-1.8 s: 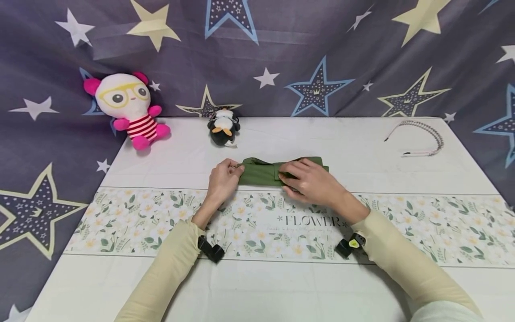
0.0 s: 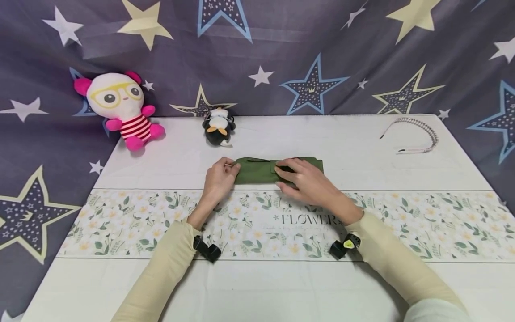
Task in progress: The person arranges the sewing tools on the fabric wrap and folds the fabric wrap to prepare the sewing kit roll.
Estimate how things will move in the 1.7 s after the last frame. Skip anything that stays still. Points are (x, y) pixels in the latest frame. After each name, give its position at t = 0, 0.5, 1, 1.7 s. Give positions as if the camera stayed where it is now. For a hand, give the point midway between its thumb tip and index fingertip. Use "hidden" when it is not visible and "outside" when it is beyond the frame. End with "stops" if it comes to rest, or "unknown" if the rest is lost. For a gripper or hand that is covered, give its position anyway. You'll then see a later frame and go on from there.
right hand: (271, 177) (292, 162) (312, 168) (316, 163)

